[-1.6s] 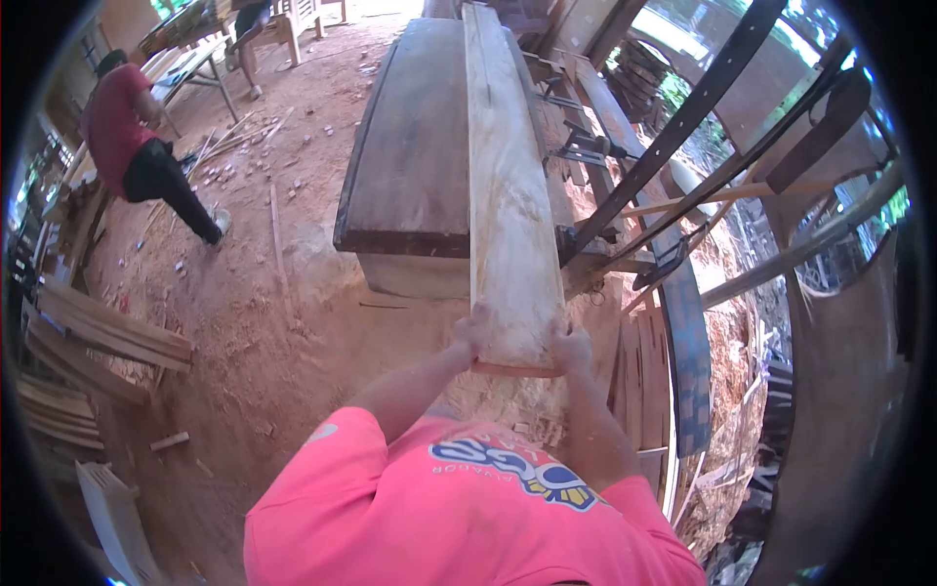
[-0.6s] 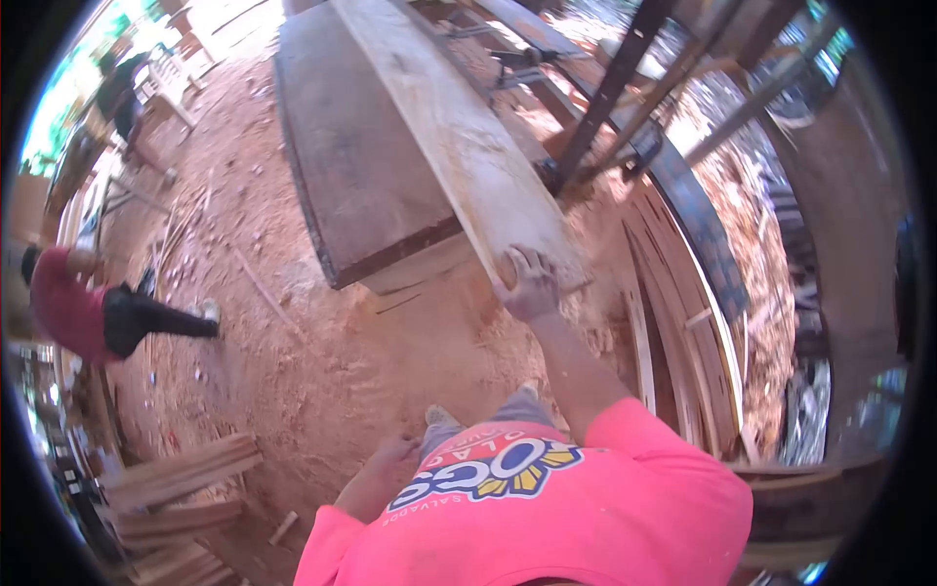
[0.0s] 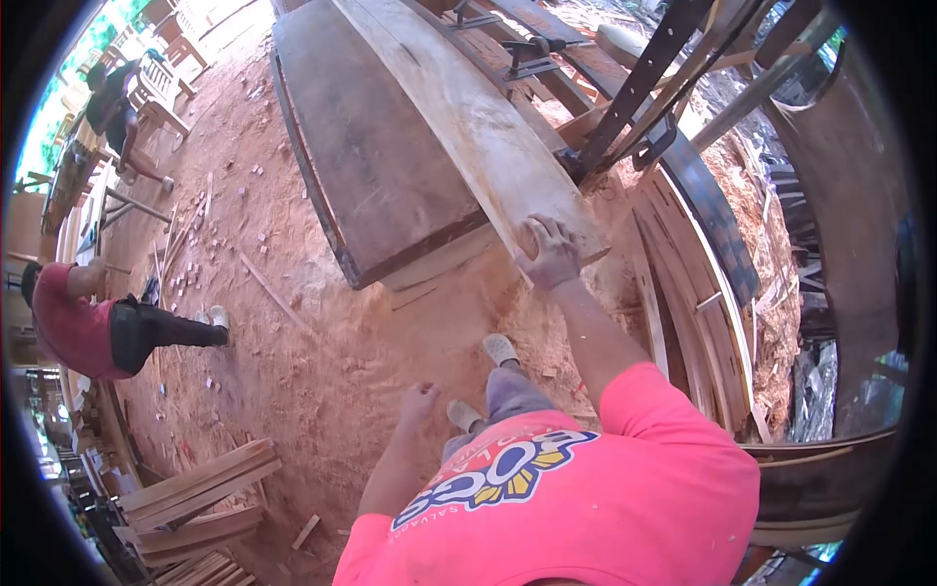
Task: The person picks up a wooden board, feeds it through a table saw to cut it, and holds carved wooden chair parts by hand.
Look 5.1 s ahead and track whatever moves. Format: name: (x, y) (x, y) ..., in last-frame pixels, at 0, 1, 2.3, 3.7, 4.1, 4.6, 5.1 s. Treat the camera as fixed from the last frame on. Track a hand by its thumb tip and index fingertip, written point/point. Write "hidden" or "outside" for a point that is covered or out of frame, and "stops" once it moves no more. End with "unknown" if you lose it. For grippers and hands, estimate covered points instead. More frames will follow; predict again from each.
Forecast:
long pale wooden board: (461, 110) (449, 84) (427, 66) (444, 66) (453, 61) (481, 47) (508, 62)
left hand: (437, 388)/(430, 387) (428, 380)/(421, 383) (407, 381)/(402, 386) (485, 157)/(458, 156) (481, 166)/(471, 173) (494, 153)/(481, 161) (485, 160)/(474, 172)
right hand: (521, 252)/(528, 223) (499, 209)/(506, 182) (464, 153)/(470, 132) (514, 133)/(543, 136) (517, 132)/(543, 132) (526, 130)/(547, 132) (536, 136)/(548, 136)

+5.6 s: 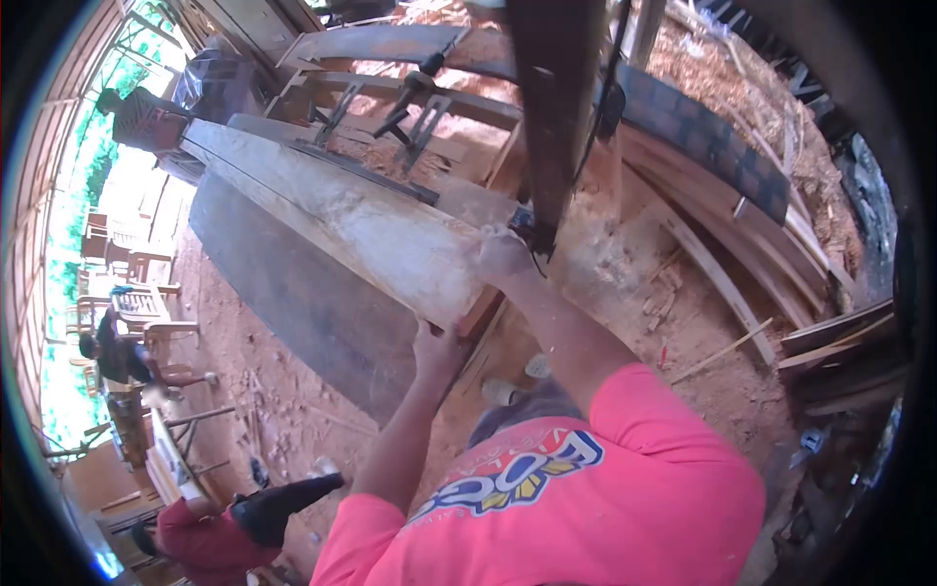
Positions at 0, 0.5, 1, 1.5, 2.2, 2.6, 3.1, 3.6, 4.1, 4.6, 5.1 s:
long pale wooden board: (334, 212) (320, 214) (327, 212) (320, 219) (299, 209) (265, 253) (272, 294) (296, 293) (286, 283) (276, 277) (274, 283)
left hand: (460, 315)/(440, 311) (465, 325)/(417, 310) (464, 323)/(422, 310) (451, 321)/(419, 303) (412, 289)/(419, 295) (316, 366)/(337, 360) (308, 402)/(329, 398) (369, 409)/(346, 398) (382, 410)/(344, 390) stops
right hand: (468, 250)/(486, 239) (451, 249)/(492, 225) (448, 247)/(498, 228) (448, 245)/(493, 227) (429, 230)/(472, 225) (356, 323)/(394, 297) (332, 352)/(334, 316) (412, 385)/(395, 341) (428, 370)/(405, 348) (429, 373)/(411, 350) (353, 319)/(357, 289)

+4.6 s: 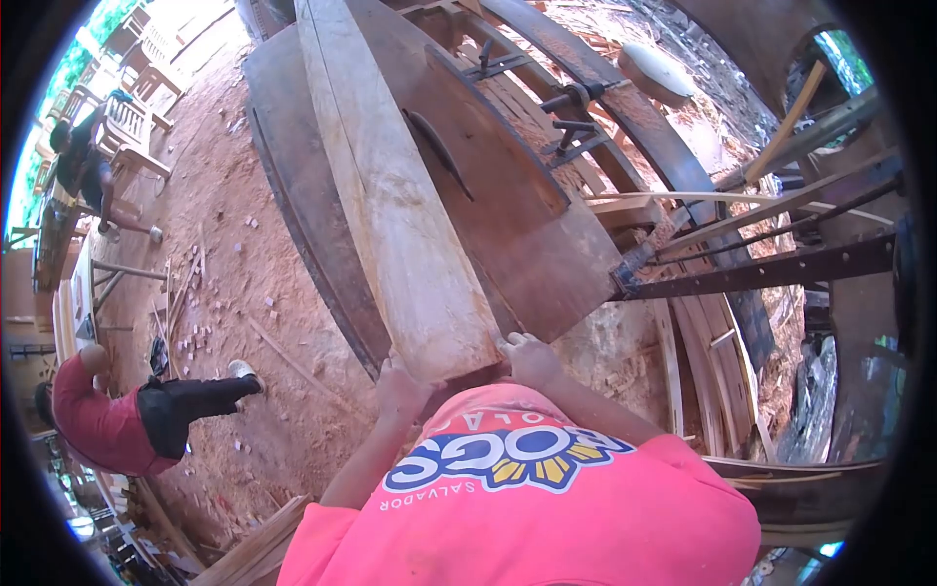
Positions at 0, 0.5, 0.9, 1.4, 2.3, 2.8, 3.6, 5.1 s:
long pale wooden board: (384, 183) (386, 190) (382, 181) (366, 162) (365, 163) (374, 156) (395, 149) (388, 118)
left hand: (442, 386)/(396, 348) (444, 386)/(393, 348) (440, 382)/(389, 347) (441, 383)/(393, 349) (437, 380)/(391, 346) (438, 323)/(401, 312) (441, 288)/(413, 277) (424, 234)/(398, 228)
right hand: (509, 368)/(498, 338) (466, 282)/(472, 250) (474, 310)/(475, 293) (458, 359)/(451, 337) (436, 361)/(429, 326) (467, 344)/(451, 310) (457, 303)/(456, 269) (437, 248)/(439, 218)

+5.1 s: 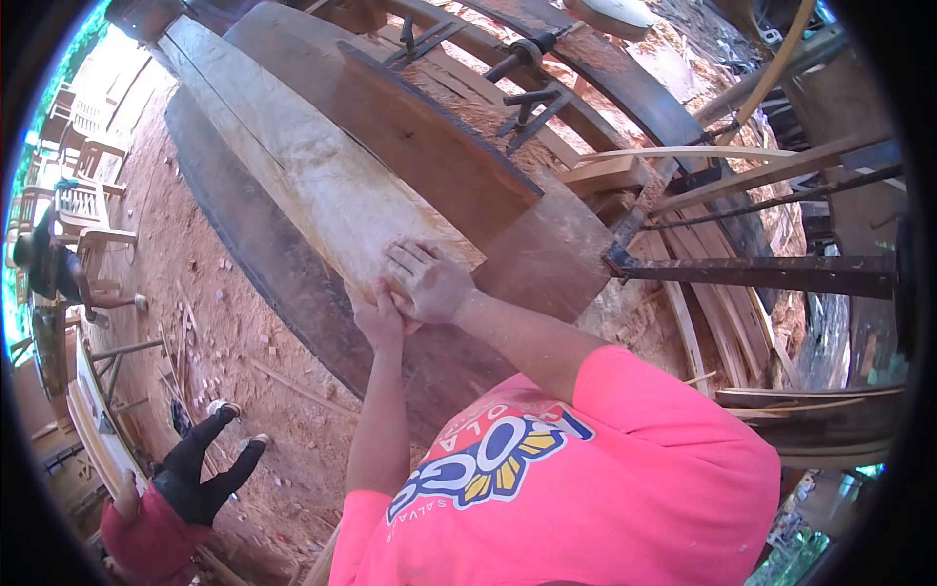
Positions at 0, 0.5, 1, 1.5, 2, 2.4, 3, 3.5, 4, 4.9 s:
long pale wooden board: (300, 158) (290, 153) (276, 144) (258, 122) (244, 121) (239, 129) (287, 231) (359, 341) (443, 393) (599, 379)
right hand: (396, 294)/(390, 258) (381, 279)/(377, 245) (352, 252)/(350, 219) (322, 217)/(320, 187) (287, 202)/(286, 175) (275, 218)/(277, 189) (364, 379)/(353, 348) (488, 429)/(505, 412) (584, 453)/(581, 431) (686, 435)/(669, 419)

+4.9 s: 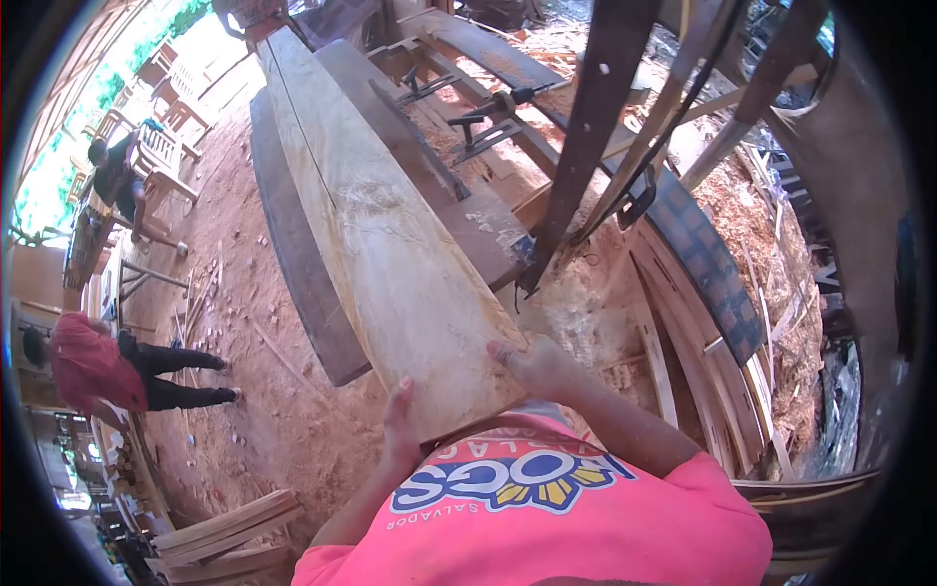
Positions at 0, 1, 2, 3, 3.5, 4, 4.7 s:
long pale wooden board: (375, 220) (410, 158) (460, 147) (463, 158) (450, 173) (396, 225) (325, 231)
left hand: (407, 382)/(435, 372) (465, 345)/(483, 338) (461, 342)/(475, 338) (459, 338)/(471, 333) (460, 344)/(473, 338) (463, 347)/(475, 343) (333, 331)/(306, 326)
right hand: (492, 350)/(499, 353) (538, 315)/(537, 318) (533, 310)/(539, 319) (522, 317)/(531, 325) (518, 323)/(530, 324) (521, 322)/(536, 325) (473, 360)/(492, 378)

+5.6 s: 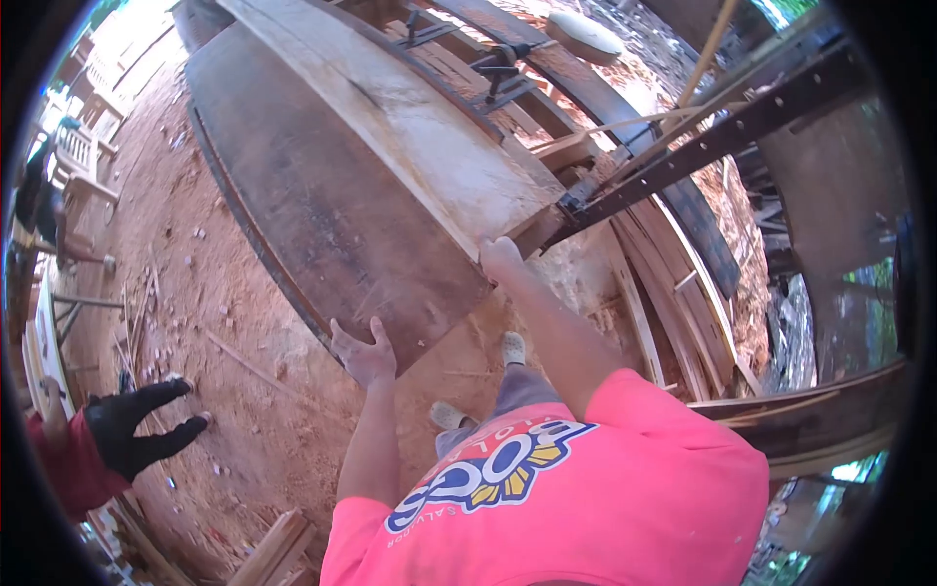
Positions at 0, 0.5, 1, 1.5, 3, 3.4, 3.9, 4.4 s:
long pale wooden board: (389, 105) (378, 99) (364, 86) (354, 80) (304, 37) stops
left hand: (375, 320)/(331, 321) (376, 320)/(332, 323) (376, 320)/(332, 320) (377, 320)/(333, 321) (375, 342)/(334, 335) (352, 405)/(349, 405) (392, 437)/(394, 434) (442, 441)/(439, 442)
right hand: (481, 230)/(488, 260) (460, 208)/(466, 241) (431, 177)/(434, 206) (411, 167)/(412, 194) (634, 432)/(634, 431) (581, 455)/(581, 457) (617, 448)/(617, 449) (632, 409)/(634, 409)

